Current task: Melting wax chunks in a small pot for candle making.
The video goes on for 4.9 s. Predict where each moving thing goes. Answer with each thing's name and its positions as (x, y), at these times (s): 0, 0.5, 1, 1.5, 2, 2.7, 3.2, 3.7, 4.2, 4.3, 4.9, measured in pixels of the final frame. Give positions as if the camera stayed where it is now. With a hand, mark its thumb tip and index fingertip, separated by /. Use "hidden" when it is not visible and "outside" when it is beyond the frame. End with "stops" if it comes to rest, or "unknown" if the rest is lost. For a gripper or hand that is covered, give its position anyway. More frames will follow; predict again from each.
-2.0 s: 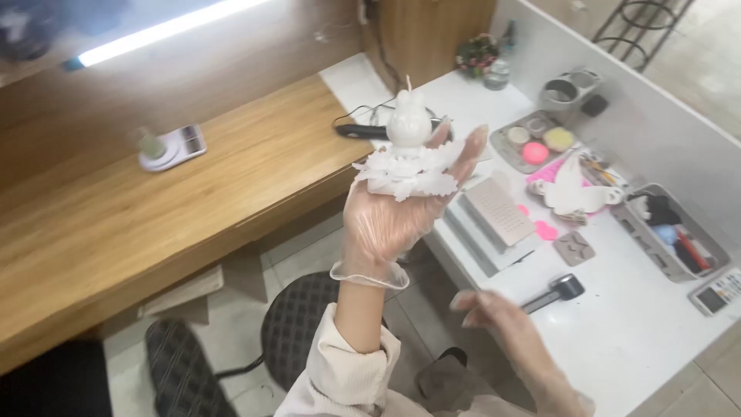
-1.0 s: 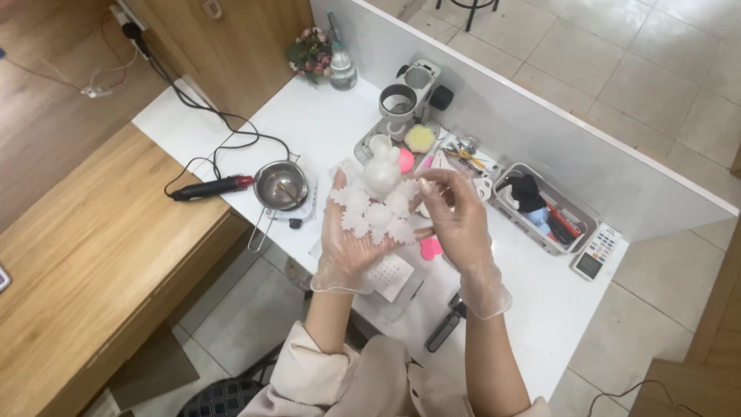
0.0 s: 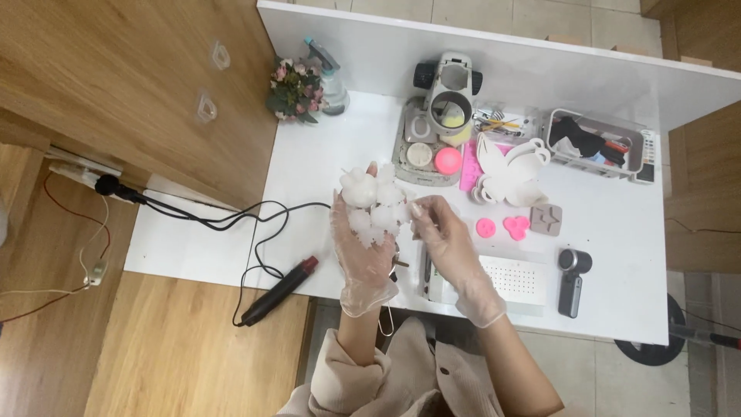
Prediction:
white wax rabbit candle: (359, 189) (366, 223) (350, 307) (303, 323) (277, 311) (268, 329) (267, 333) (268, 337) (275, 345) (273, 342) (321, 253)
white square wax base with snowflakes: (380, 215) (389, 251) (382, 327) (339, 338) (310, 325) (305, 343) (304, 348) (305, 353) (312, 364) (310, 359) (359, 280)
white wax snowflake piece: (404, 212) (420, 232) (417, 288) (411, 267) (386, 260) (357, 252) hidden hidden hidden hidden hidden
white wax snowflake piece: (388, 185) (396, 218) (380, 293) (335, 308) (306, 295) (301, 312) (301, 316) (303, 322) (311, 330) (310, 328) (363, 243)
black hot plate knob: (383, 288) (383, 288) (383, 288) (383, 288) (383, 288) (383, 288) (377, 274) (375, 296) (380, 311) stops
left hand: (386, 210)/(360, 178) (353, 234)/(365, 201) (343, 325)/(354, 284) (299, 339)/(307, 304) (272, 326)/(283, 293) (266, 348)/(276, 307) (264, 352)/(278, 312) (267, 355)/(283, 314) (270, 362)/(285, 326) (269, 356)/(286, 325) (319, 279)/(326, 238)
right hand: (415, 212)/(414, 212) (406, 239)/(406, 242) (414, 312)/(404, 309) (419, 279)/(415, 290) (387, 241)/(393, 237) (390, 293)/(398, 288) (385, 255)/(372, 264) (377, 264)/(372, 269) (382, 273)/(374, 280) (393, 283)/(375, 296) (490, 230)/(468, 241)

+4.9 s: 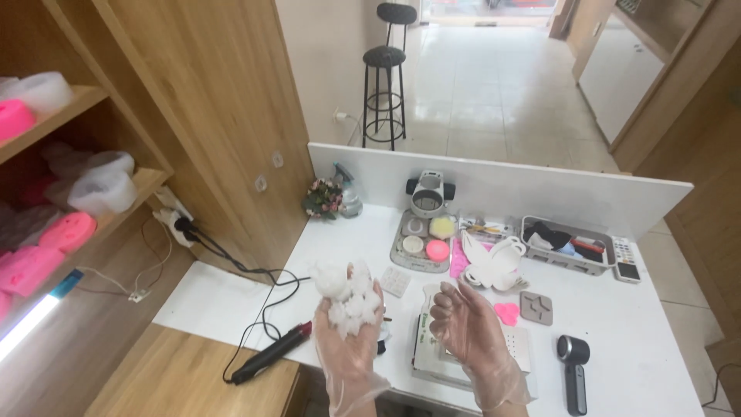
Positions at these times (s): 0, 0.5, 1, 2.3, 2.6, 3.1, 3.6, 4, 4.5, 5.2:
white wax rabbit candle: (331, 280) (324, 291) (332, 299) (374, 314) (379, 313) (376, 314) (370, 318) (359, 327) (355, 327) (312, 333)
white square wax base with snowflakes: (355, 306) (349, 314) (357, 324) (381, 349) (386, 347) (383, 348) (378, 348) (371, 354) (368, 351) (331, 351)
white wax snowflake piece: (360, 277) (353, 285) (362, 295) hidden hidden hidden hidden hidden hidden (334, 325)
left hand: (326, 298)/(336, 271) (317, 307)/(328, 278) (323, 315)/(333, 287) (356, 321)/(371, 301) (368, 326)/(377, 307) (362, 321)/(380, 308) (356, 324)/(374, 309) (349, 337)/(366, 318) (344, 336)/(360, 318) (303, 344)/(312, 319)
right hand: (461, 287)/(443, 292) (446, 287)/(432, 290) (452, 297)/(436, 301) (398, 326)/(414, 323) (392, 331)/(410, 334) (389, 332)/(404, 332) (382, 333)/(399, 331) (377, 333)/(392, 338) (382, 323)/(387, 337) (376, 308)/(386, 310)

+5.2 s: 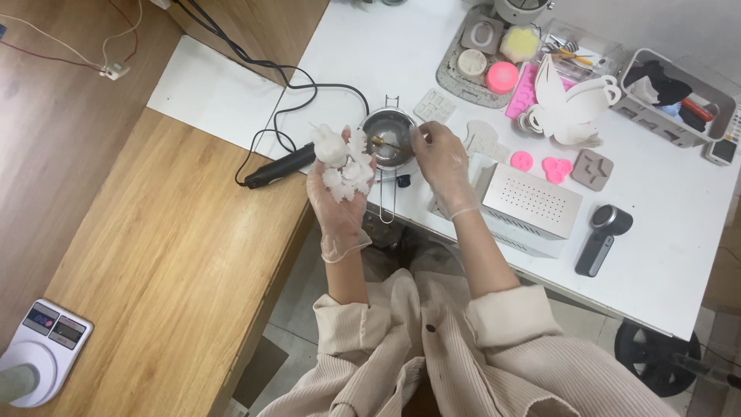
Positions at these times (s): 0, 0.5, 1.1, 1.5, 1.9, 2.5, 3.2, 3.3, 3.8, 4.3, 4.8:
white wax rabbit candle: (330, 147) (368, 143) (371, 148) (347, 155) (350, 159) (364, 155) (356, 156) (358, 156) (343, 155) (389, 158) (409, 160)
white square wax base with snowflakes: (351, 171) (383, 174) (386, 179) (368, 181) (367, 186) (374, 189) (371, 187) (372, 188) (363, 183) (375, 191) (393, 189)
white wax snowflake piece: (358, 142) (394, 143) (396, 150) (374, 154) (376, 158) (388, 154) (381, 149) (383, 150) (400, 143) (392, 146) (384, 148)
left hand: (320, 158)/(331, 130) (351, 150)/(372, 124) (354, 160)/(373, 139) (339, 167)/(353, 143) (339, 168)/(356, 144) (348, 167)/(368, 151) (344, 166)/(360, 148) (344, 169)/(360, 153) (330, 165)/(348, 145) (328, 166)/(382, 156) (351, 154)/(404, 152)
right hand: (411, 132)/(421, 137) (408, 167)/(412, 156) (409, 165)/(418, 165) (414, 130)/(415, 137) (388, 184)/(382, 161) (381, 190)/(388, 174) (377, 159)/(383, 144) (375, 162)/(379, 145) (406, 132)/(401, 129) (420, 109)/(408, 114) (421, 139)/(417, 131)

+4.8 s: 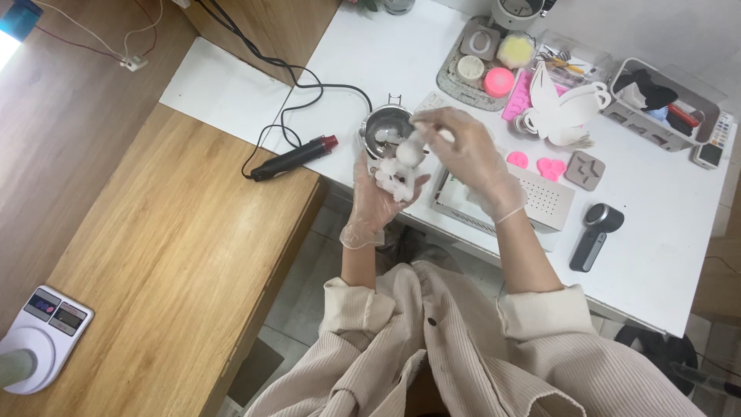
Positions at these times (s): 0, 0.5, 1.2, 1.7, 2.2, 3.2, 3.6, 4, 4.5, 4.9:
white wax rabbit candle: (411, 149) (403, 138) (393, 142) (390, 142) (387, 142) (393, 162) (431, 195) (404, 183) (399, 177) (391, 184)
white square wax base with snowflakes: (395, 178) (392, 167) (383, 174) hidden hidden (370, 184) (398, 203) (384, 163) (381, 158) (375, 158)
white wax snowflake piece: hidden hidden hidden hidden hidden (354, 178) (391, 187) (391, 148) (394, 149) (408, 130)
left hand: (356, 144)/(406, 143) (373, 148)/(394, 132) (367, 157)/(383, 142) (358, 159)/(377, 145) (357, 160)/(372, 151) (333, 153)/(390, 147) (360, 161)/(421, 177) (384, 157)/(395, 163) (377, 155)/(385, 153) (363, 160)/(376, 160)
right hand: (423, 126)/(419, 121) (389, 167)/(399, 150) (386, 182)/(379, 156) (375, 179)/(373, 152) (378, 175)/(375, 154) (433, 108)/(399, 114) (405, 171)/(396, 172) (408, 156)/(408, 153) (400, 154)/(402, 150) (419, 122)/(415, 128)

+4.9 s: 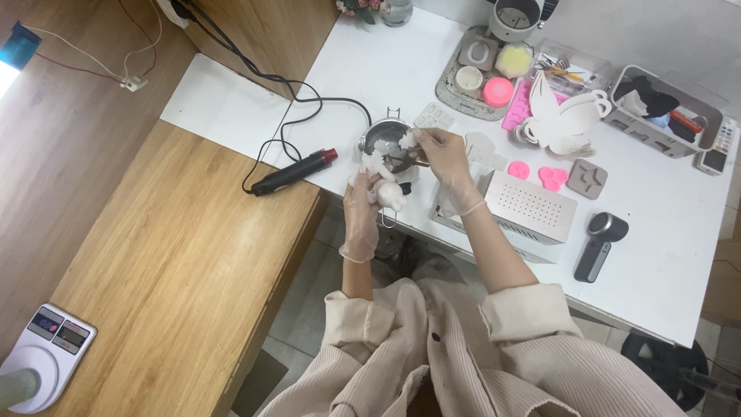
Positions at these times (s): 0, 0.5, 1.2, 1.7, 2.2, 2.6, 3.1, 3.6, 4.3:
white wax rabbit candle: (390, 195) (395, 204) (370, 181) (320, 201) (280, 238) (293, 239) (297, 233) (318, 229) (377, 221)
white square wax base with snowflakes: (374, 169) (377, 175) (366, 161) (318, 180) (281, 218) (294, 216) (298, 211) (315, 209) (372, 195)
white wax snowflake piece: (408, 140) (400, 143) (390, 146) stops
left hand: (362, 171)/(375, 171) (374, 173)/(381, 171) (352, 153)/(362, 154) (294, 171)/(315, 165) (262, 221)/(286, 232) (273, 205)/(297, 211) (276, 202)/(303, 205) (291, 208)/(316, 199) (358, 186)/(378, 196)
right hand: (418, 133)/(414, 139) (388, 166)/(387, 157) (418, 137)/(415, 140) (403, 149)/(402, 141) (346, 226)/(339, 214) (348, 211)/(347, 190) (343, 220)/(341, 213) (382, 162)/(380, 153) (374, 187)/(369, 184)

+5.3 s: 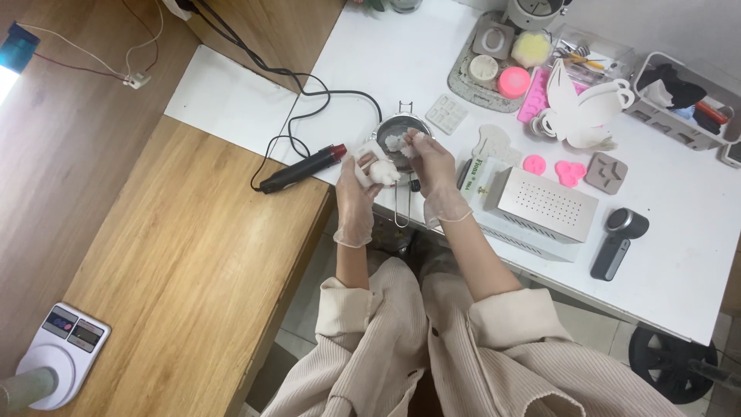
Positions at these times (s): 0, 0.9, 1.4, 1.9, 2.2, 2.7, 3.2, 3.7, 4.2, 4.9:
white wax rabbit candle: (384, 173) (412, 179) (461, 184) (454, 187) (472, 169) (522, 167) (544, 175) (551, 177) stops
white square wax base with snowflakes: (369, 163) (385, 153) (419, 163) (418, 169) (392, 170) (400, 175) (397, 170) (423, 149) (426, 140) (421, 137)
left hand: (346, 156)/(371, 152) (362, 157)/(377, 145) (417, 156)/(424, 129) (431, 161)/(435, 151) (372, 151)/(386, 132) (377, 159)/(401, 139) (373, 145)/(402, 143) (403, 122)/(424, 131) (419, 128)/(417, 139) (412, 118)/(416, 153)
right hand: (418, 135)/(410, 132) (431, 168)/(425, 152) (433, 180)/(441, 146) (430, 182)/(444, 161) (468, 152)/(460, 157) (522, 142)/(482, 159) (530, 169)/(543, 160) (534, 149)/(533, 139) (437, 120)/(435, 135) (436, 115)/(425, 134)

